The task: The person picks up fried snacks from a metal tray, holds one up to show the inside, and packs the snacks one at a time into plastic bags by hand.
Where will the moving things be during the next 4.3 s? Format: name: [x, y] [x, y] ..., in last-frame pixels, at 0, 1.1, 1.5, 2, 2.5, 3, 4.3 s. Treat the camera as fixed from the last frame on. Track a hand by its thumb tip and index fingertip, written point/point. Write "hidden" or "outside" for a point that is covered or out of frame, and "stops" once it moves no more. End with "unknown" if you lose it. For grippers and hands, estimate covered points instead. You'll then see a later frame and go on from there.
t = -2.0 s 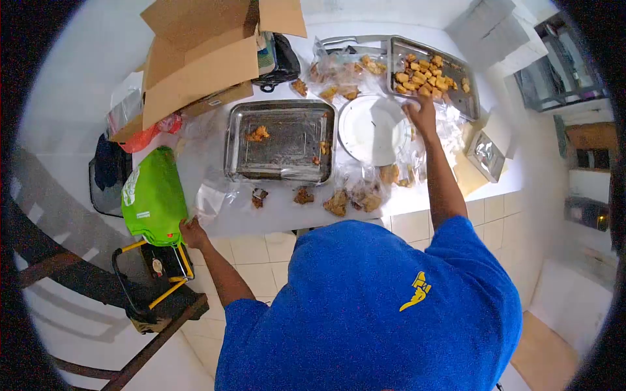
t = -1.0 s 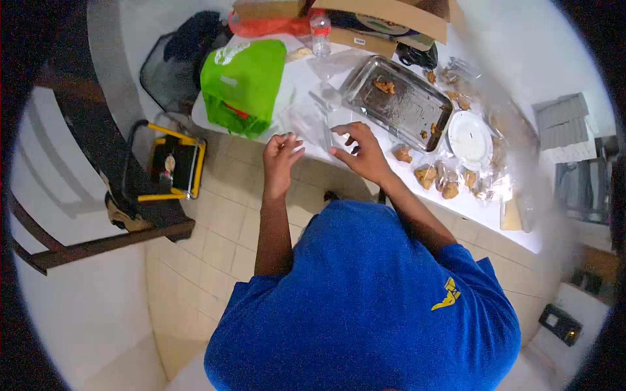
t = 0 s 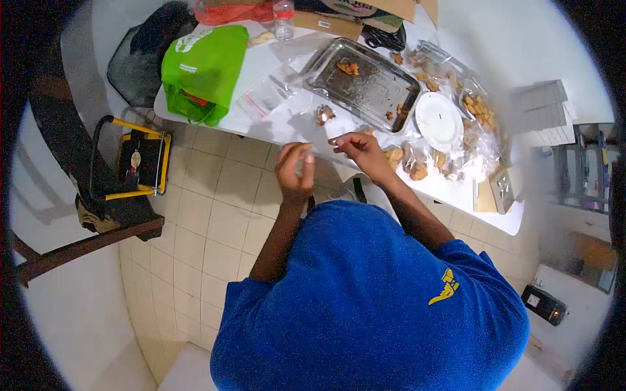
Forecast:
clear plastic bag: [325, 152] [473, 176] [492, 161] [503, 150] [511, 161] [445, 166] [301, 96]
golden-brown fried snack piece: [348, 68] [348, 68] [348, 68] [348, 68] [348, 68] [348, 68] [320, 69]
left hand: [316, 156]/[308, 144] [474, 172]/[466, 160] [489, 156]/[484, 154] [502, 145]/[499, 135] [506, 124]/[503, 155] [443, 163]/[439, 156] [294, 99]/[300, 79]
right hand: [339, 143]/[333, 143] [475, 165]/[476, 161] [504, 146]/[504, 144] [511, 142]/[510, 140] [523, 153]/[522, 149] [477, 175]/[472, 170] [340, 81]/[326, 70]

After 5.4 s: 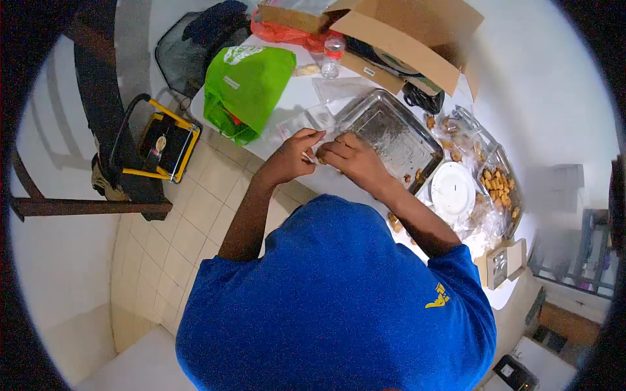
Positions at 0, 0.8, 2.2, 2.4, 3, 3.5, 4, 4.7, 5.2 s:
clear plastic bag: [317, 154] [338, 170] [417, 204] [425, 221] [461, 245] [471, 256] [473, 260] [477, 256] [466, 280]
golden-brown fried snack piece: [324, 158] [341, 168] [420, 220] [430, 235] [462, 259] [472, 263] [473, 273] [473, 263] [462, 287]
left hand: [313, 167]/[325, 135] [325, 175]/[335, 151] [415, 207]/[411, 203] [421, 230]/[418, 221] [451, 250]/[447, 247] [463, 254]/[462, 248] [471, 250]/[470, 245] [469, 246]/[472, 244] [459, 267]/[466, 264]
right hand: [334, 166]/[324, 159] [353, 177]/[349, 163] [423, 210]/[424, 201] [433, 226]/[432, 221] [470, 257]/[471, 253] [474, 269]/[478, 263] [478, 266]/[477, 263] [487, 263]/[488, 266] [472, 292]/[480, 284]

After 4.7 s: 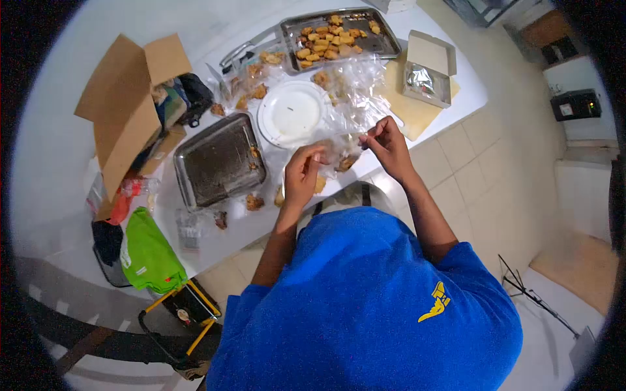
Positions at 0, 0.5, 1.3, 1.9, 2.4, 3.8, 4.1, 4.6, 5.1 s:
clear plastic bag: [342, 150] [365, 181] [392, 123] [414, 106] [398, 129] [413, 112] [375, 130] [383, 137] [380, 132]
golden-brown fried snack piece: [345, 162] [369, 192] [393, 129] [423, 108] [405, 132] [416, 119] [404, 128] [383, 143] [385, 140]
left hand: [319, 158]/[322, 151] [345, 179]/[349, 165] [378, 137]/[381, 127] [410, 113]/[398, 108] [394, 130]/[376, 132] [405, 115]/[398, 103] [366, 138]/[345, 118] [369, 143]/[367, 137] [363, 143]/[360, 142]
right hand: [365, 135]/[373, 133] [388, 180]/[377, 170] [427, 108]/[421, 98] outside outside [417, 113]/[408, 102] [389, 137]/[388, 130] [400, 140]/[396, 132] [401, 135]/[393, 125]

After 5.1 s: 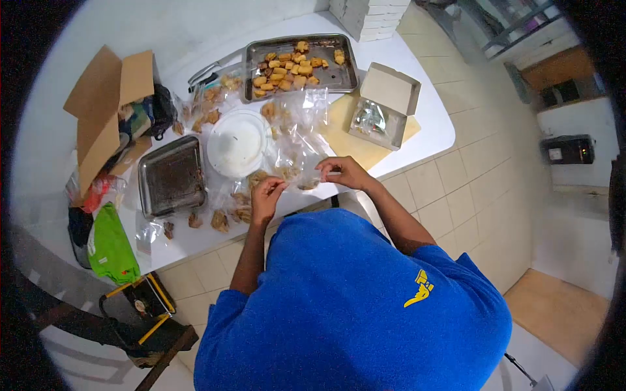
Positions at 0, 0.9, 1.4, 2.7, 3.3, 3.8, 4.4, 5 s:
clear plastic bag: [303, 176] [307, 172] [314, 173] [330, 169] [333, 174] [332, 180] [339, 186] [329, 163]
golden-brown fried snack piece: [307, 184] [312, 179] [318, 179] [333, 170] [335, 175] [330, 183] [329, 173] [329, 162]
left hand: [284, 185]/[282, 183] [285, 178]/[288, 177] [295, 189]/[294, 176] [317, 176]/[316, 172] [323, 181]/[321, 167] [327, 192]/[326, 176] [329, 195]/[330, 190] [321, 172]/[320, 168]
right hand: [325, 180]/[318, 169] [326, 171]/[322, 168] [331, 177]/[325, 170] [342, 162]/[337, 160] [344, 170]/[341, 169] [343, 173]/[336, 169] [347, 187]/[341, 181] [344, 169]/[340, 165]

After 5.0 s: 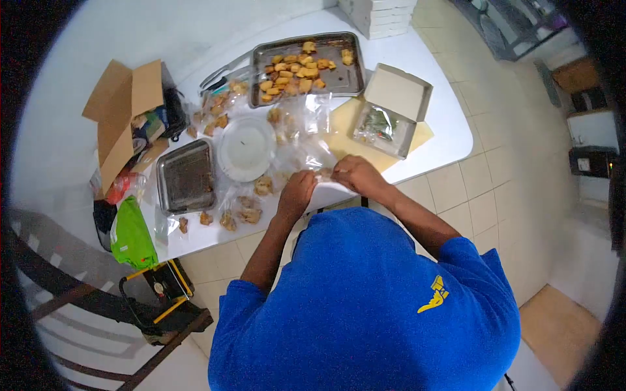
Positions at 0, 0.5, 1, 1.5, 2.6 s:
left hand: [316, 184]/[315, 180] [321, 203]/[324, 197] [321, 202]/[323, 194] [321, 204]/[322, 195] [317, 197]/[317, 194]
right hand: [338, 182]/[335, 178] [341, 199]/[339, 196] [337, 199]/[335, 194] [340, 201]/[335, 194] [336, 193]/[336, 186]

